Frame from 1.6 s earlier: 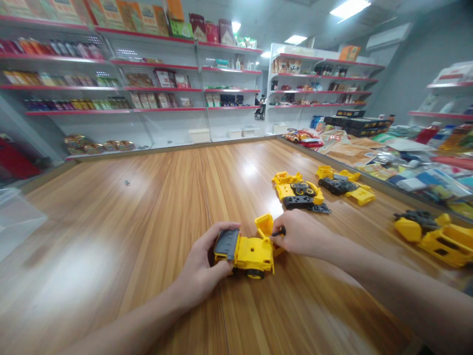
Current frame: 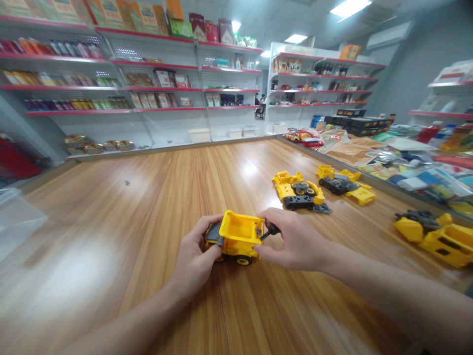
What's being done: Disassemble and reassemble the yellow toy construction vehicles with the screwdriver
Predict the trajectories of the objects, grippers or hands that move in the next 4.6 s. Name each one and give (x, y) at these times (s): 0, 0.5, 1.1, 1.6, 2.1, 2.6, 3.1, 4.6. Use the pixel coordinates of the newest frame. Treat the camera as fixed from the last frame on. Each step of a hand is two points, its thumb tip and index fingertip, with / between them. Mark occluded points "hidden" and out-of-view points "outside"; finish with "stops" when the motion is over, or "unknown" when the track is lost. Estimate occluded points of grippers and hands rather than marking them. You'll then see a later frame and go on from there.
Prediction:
small black screwdriver: (271, 231) (274, 233) (276, 238) (279, 242) (279, 244) (280, 236) (274, 243) (274, 242)
left hand: (223, 245)/(228, 220) (224, 246)/(229, 223) (224, 245)/(227, 221) (223, 255)/(239, 230) (223, 255)/(240, 230) (223, 254)/(238, 229) (223, 256)/(240, 227) (228, 257)/(241, 228)
right hand: (260, 247)/(260, 233) (259, 245)/(265, 239) (263, 250)/(271, 245) (261, 254)/(270, 243) (259, 258)/(270, 247) (256, 248)/(272, 249) (254, 230)/(256, 248) (256, 226)/(258, 248)

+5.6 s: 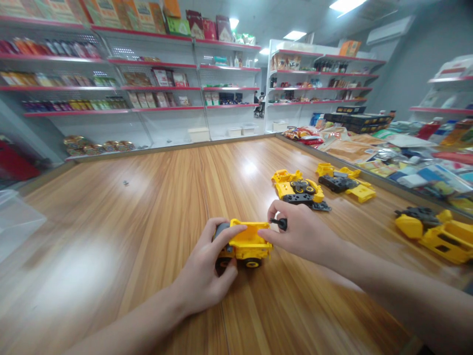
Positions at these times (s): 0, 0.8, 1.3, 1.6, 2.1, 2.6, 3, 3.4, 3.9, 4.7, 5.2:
yellow toy truck with grey cab roof: (239, 253) (239, 255) (237, 251) (236, 249) (238, 244) (233, 256) (235, 257) (235, 280) (235, 285) stops
yellow toy dump bed: (250, 236) (252, 237) (250, 233) (249, 231) (251, 224) (245, 225) (242, 226) (241, 241) stops
small black screwdriver: (280, 223) (277, 221) (284, 214) (298, 230) (328, 278) (273, 235) (275, 231) (275, 234) (274, 235) (270, 237) (271, 238)
grey plastic screw: hidden hidden (314, 268) (314, 268) (285, 253) (260, 240) (258, 233) hidden hidden hidden hidden
left hand: (231, 261)/(246, 228) (232, 262)/(248, 230) (230, 258)/(243, 225) (231, 255)/(240, 223) (236, 253)/(240, 219) (238, 257)/(239, 242) (234, 256)/(241, 226) (235, 258)/(251, 242) (235, 267)/(250, 245) (239, 265)/(249, 234) (239, 264)/(250, 236)
right hand: (263, 229)/(271, 224) (258, 231)/(281, 241) (274, 216)/(285, 228) (292, 238)/(313, 250) (349, 309)/(347, 296) (260, 244)/(261, 242) (260, 238)/(258, 238) (259, 243)/(263, 245) (257, 248)/(265, 245) (259, 243)/(256, 245) (258, 248)/(255, 244)

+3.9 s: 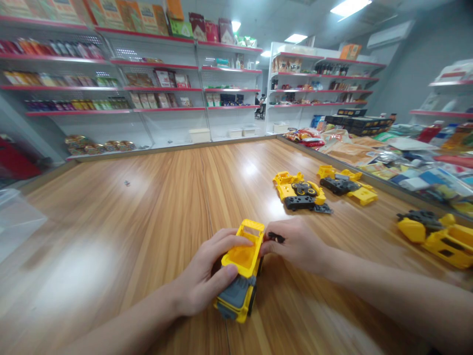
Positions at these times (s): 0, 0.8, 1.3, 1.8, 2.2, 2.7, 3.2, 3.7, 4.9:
yellow toy truck with grey cab roof: (237, 288) (240, 286) (240, 286) (240, 290) (238, 297) (238, 300) (238, 304) (236, 303) (238, 287)
yellow toy dump bed: (245, 248) (244, 247) (244, 246) (244, 248) (244, 255) (245, 257) (246, 261) (244, 261) (241, 249)
left hand: (238, 269)/(252, 248) (241, 268)/(251, 236) (242, 267)/(252, 238) (241, 272)/(253, 238) (241, 280)/(254, 243) (242, 283)/(256, 245) (241, 289)/(257, 246) (240, 290)/(257, 250) (242, 268)/(253, 240)
right hand: (259, 250)/(267, 247) (261, 245)/(258, 247) (260, 250)/(257, 246) (261, 249)/(263, 246) (260, 252)/(265, 248) (260, 253)/(263, 252) (259, 266)/(267, 254) (255, 268)/(266, 258) (267, 248)/(269, 256)

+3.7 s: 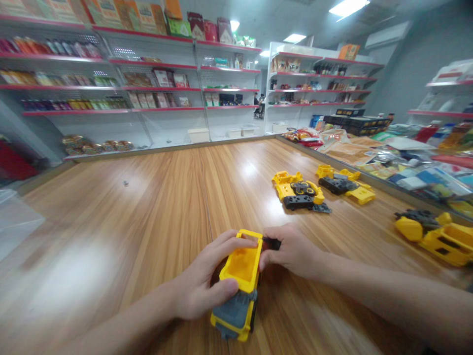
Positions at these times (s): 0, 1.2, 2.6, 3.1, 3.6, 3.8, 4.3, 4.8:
yellow toy truck with grey cab roof: (235, 303) (237, 287) (238, 292) (238, 294) (239, 297) (241, 300) (236, 292) (211, 269)
yellow toy dump bed: (243, 260) (240, 248) (241, 254) (241, 254) (243, 256) (244, 258) (243, 255) (237, 250)
small black screwdriver: (272, 243) (273, 244) (275, 244) (310, 250) (283, 241) (280, 243) (283, 234) (286, 237)
grey plastic screw: hidden (258, 241) (260, 239) (263, 243) (266, 248) (268, 250) (267, 240) (268, 243)
left hand: (239, 289)/(256, 249) (241, 268)/(252, 239) (241, 276)/(254, 242) (241, 275)/(254, 242) (241, 279)/(247, 238) (239, 296)/(251, 236) (232, 352)/(254, 248) (185, 254)/(238, 231)
right hand: (254, 267)/(265, 257) (266, 248)/(268, 255) (266, 245)/(264, 252) (319, 274)/(314, 250) (272, 254)/(277, 251) (266, 264)/(270, 255) (267, 249)/(269, 242) (267, 254)/(268, 245)

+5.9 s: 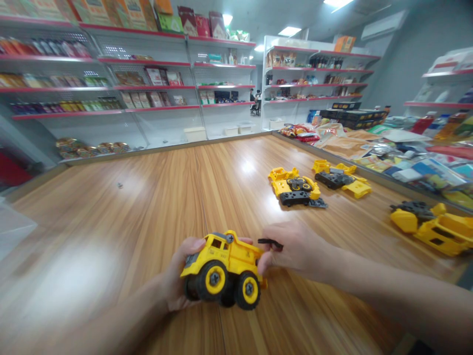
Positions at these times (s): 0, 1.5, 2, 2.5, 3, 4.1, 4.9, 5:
yellow toy truck with grey cab roof: (219, 267) (221, 268) (228, 285) (237, 291) (237, 288) stops
small black screwdriver: (271, 244) (266, 252) (272, 251) (275, 246) (276, 243) stops
left hand: (208, 241)/(247, 242) (207, 248)/(245, 234) (222, 295)/(247, 235) (240, 340)/(254, 242) (243, 337)/(255, 240) stops
right hand: (253, 266)/(274, 253) (275, 258)/(277, 260) (270, 254)/(270, 255) (267, 250)/(267, 253) (265, 246)/(267, 252) stops

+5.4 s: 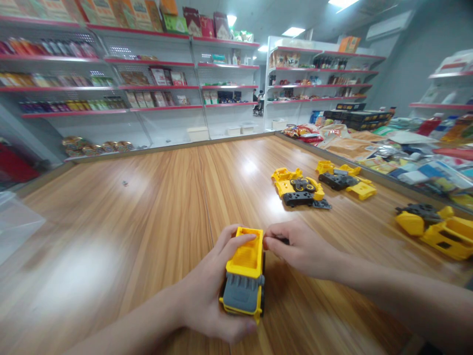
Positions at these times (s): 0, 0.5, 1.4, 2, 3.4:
yellow toy truck with grey cab roof: (242, 287) (243, 286) (239, 249) (236, 235) (215, 235)
yellow toy dump bed: (246, 251) (247, 251) (251, 221) (247, 211) (220, 220)
small black screwdriver: (280, 241) (283, 250) (284, 234) (285, 230) (274, 236)
left hand: (248, 338)/(259, 241) (248, 335)/(259, 241) (231, 269)/(228, 218) (234, 248)/(230, 216) (216, 231)/(220, 220)
right hand: (267, 242)/(276, 256) (263, 241)/(268, 253) (272, 225)/(272, 237) (270, 228)/(260, 205) (267, 242)/(265, 247)

